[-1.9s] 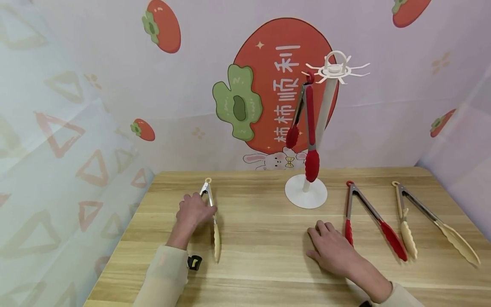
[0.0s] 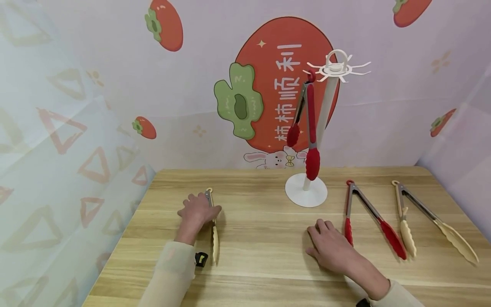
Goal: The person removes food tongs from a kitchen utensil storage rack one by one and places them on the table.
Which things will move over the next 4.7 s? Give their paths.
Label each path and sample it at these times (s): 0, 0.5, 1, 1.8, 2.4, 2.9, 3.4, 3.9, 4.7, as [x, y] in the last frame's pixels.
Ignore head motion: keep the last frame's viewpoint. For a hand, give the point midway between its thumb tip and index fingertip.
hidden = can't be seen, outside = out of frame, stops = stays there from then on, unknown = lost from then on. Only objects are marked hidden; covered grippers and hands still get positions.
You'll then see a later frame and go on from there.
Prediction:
red-tipped steel tongs: [306, 123] [306, 123] [306, 123] [307, 122] [305, 123] [303, 121] [287, 125] [272, 136] [255, 166]
left hand: [207, 206] [242, 162] [286, 128] [306, 113] [305, 112] [302, 111] [284, 114] [268, 125] [250, 154]

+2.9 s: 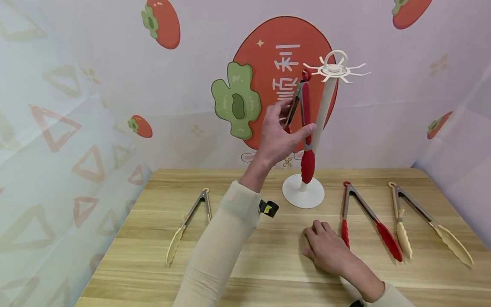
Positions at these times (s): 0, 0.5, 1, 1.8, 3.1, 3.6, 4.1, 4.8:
red-tipped steel tongs: [301, 122] [285, 126] [270, 137] [252, 167] [242, 208] [243, 210] [245, 212] [245, 217]
left hand: [300, 111] [282, 114] [266, 125] [247, 154] [240, 194] [240, 195] [245, 198] [246, 203]

